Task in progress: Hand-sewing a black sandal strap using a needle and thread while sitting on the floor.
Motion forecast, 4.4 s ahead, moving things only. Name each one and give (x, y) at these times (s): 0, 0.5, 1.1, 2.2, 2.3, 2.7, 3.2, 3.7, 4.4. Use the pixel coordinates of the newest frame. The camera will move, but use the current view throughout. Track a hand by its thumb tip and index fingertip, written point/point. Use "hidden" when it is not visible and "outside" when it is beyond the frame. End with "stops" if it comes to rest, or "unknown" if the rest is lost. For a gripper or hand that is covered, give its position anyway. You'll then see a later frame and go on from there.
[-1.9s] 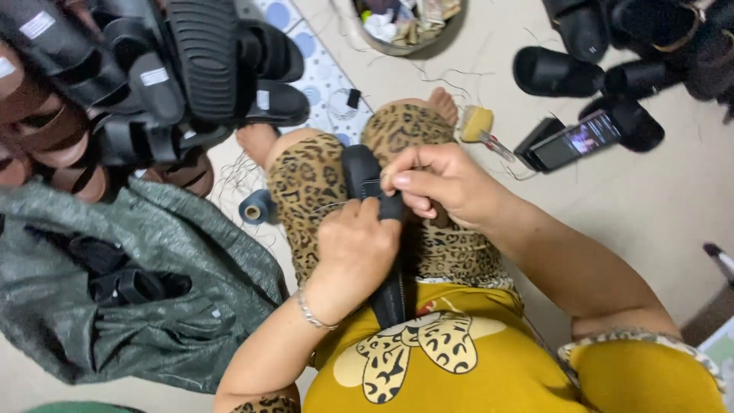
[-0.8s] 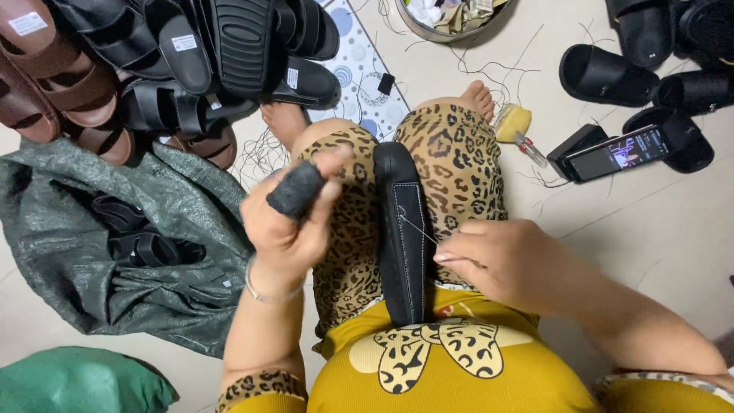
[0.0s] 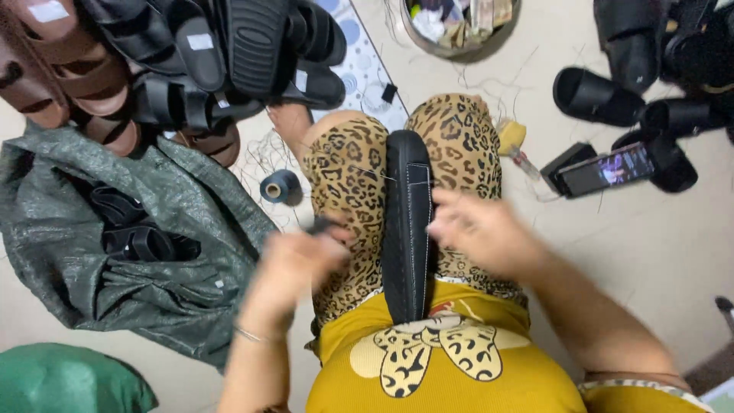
black sandal with white stitching: (407, 225) (407, 204) (400, 205) (398, 202) (400, 200) stops
sewing awl: hidden (434, 234) hidden (416, 183) (422, 188) (459, 190) (502, 191) (489, 201) (470, 214)
length of sewing thread: (413, 184) (411, 193) (411, 193) (394, 190) (392, 190) (412, 185) (434, 180) (413, 208) (415, 195)
left hand: (344, 233)/(340, 222) (421, 283)/(394, 226) (395, 221)/(380, 142) (403, 205)/(383, 138) (380, 203)/(373, 179) (400, 203)/(400, 185) (424, 205)/(420, 219) (418, 271)/(413, 275) (369, 186)/(392, 163)
right hand: (446, 219)/(435, 199) (409, 242)/(420, 202) (464, 219)/(443, 191) (416, 192)/(411, 161) (422, 195)/(416, 156) (439, 197)/(421, 173) (480, 195)/(479, 194) (442, 222)/(428, 228) (449, 206)/(441, 188)

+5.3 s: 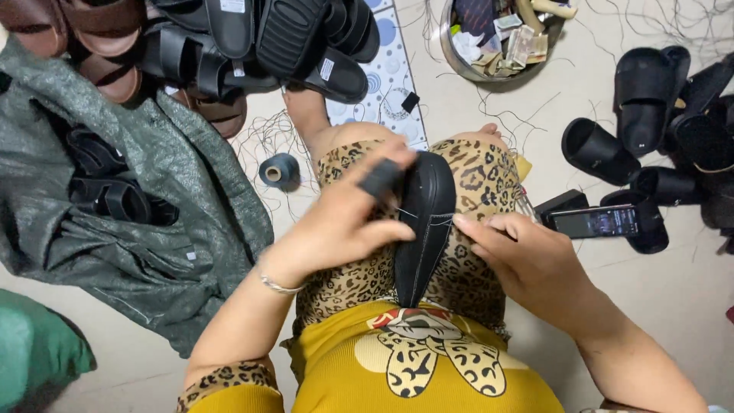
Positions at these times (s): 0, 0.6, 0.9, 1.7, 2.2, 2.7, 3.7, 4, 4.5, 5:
sewing awl: (495, 232) (487, 225) (452, 214) (523, 233) (538, 250) (531, 254) hidden hidden (596, 178) (491, 219)
length of sewing thread: (424, 217) hidden hidden (451, 221) (434, 218) (435, 221) (445, 217) (442, 227) (442, 214) (437, 212)
left hand: (410, 226)/(408, 159) (436, 237)/(438, 156) (429, 229)/(421, 169) (398, 200)/(402, 178) (389, 204)/(392, 183) (392, 208)/(390, 187) (415, 259)/(433, 258) (442, 121)/(437, 114) (297, 64)/(300, 88) (424, 234)/(428, 155)
right hand: (486, 245)/(463, 218) (485, 233)/(459, 215) (448, 222)/(455, 199) (517, 244)/(508, 234) (500, 253)/(498, 252) (483, 263)/(490, 253) (628, 170)/(633, 148) (481, 265)/(473, 261) (567, 174)/(558, 167) (495, 234)/(457, 212)

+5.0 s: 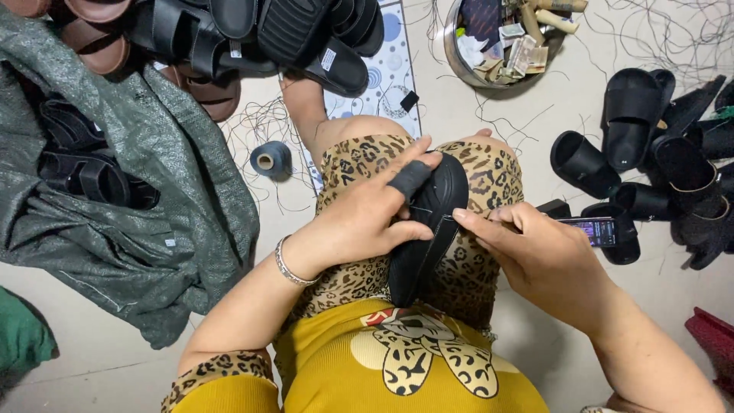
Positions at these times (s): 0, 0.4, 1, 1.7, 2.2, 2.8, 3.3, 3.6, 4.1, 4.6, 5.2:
sewing awl: (495, 224) (505, 226) (477, 215) (521, 237) hidden hidden hidden hidden (493, 229) (477, 224) (460, 219)
length of sewing thread: (445, 214) (444, 212) (440, 209) (452, 219) (457, 220) (461, 214) (459, 210) (457, 208) hidden hidden hidden
left hand: (429, 235)/(439, 157) (442, 231)/(444, 152) (408, 224)/(420, 223) (452, 263)/(430, 266) (452, 254)/(440, 271) (414, 259)/(414, 265) (406, 37)/(427, 42) (321, 58)/(312, 84) (428, 229)/(444, 156) (439, 225)/(449, 155) (407, 219)/(414, 208)
right hand: (497, 239)/(463, 215) (504, 234)/(473, 213) (467, 221)/(473, 189) (499, 240)/(492, 227) (495, 230)/(481, 234) (601, 168)/(610, 149) (509, 247)/(480, 255) (573, 181)/(557, 182) (487, 241)/(463, 223) (457, 219)/(462, 214) (457, 222)/(464, 198)

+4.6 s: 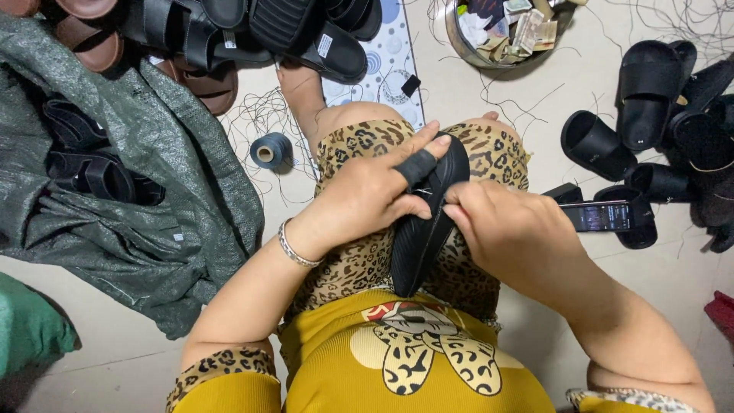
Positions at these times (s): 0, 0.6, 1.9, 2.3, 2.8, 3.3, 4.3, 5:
sewing awl: (476, 213) (457, 208) hidden (454, 202) (485, 219) (516, 235) hidden (652, 192)
length of sewing thread: hidden hidden hidden (439, 196) (425, 207) (444, 203) (469, 213) (470, 196)
left hand: (435, 214)/(445, 140) (403, 209)/(411, 196) (443, 222)/(437, 135) (389, 229)/(397, 230) (406, 223)/(412, 216) (393, 180)/(391, 158) (436, 204)/(432, 192) (400, 231)/(352, 249)
right hand: (454, 207)/(460, 202) (454, 211)/(461, 185) (452, 202)/(463, 202) (449, 213)/(459, 190) (513, 194)/(468, 160) (478, 236)/(482, 214) (490, 228)/(475, 227) (636, 160)/(626, 163)

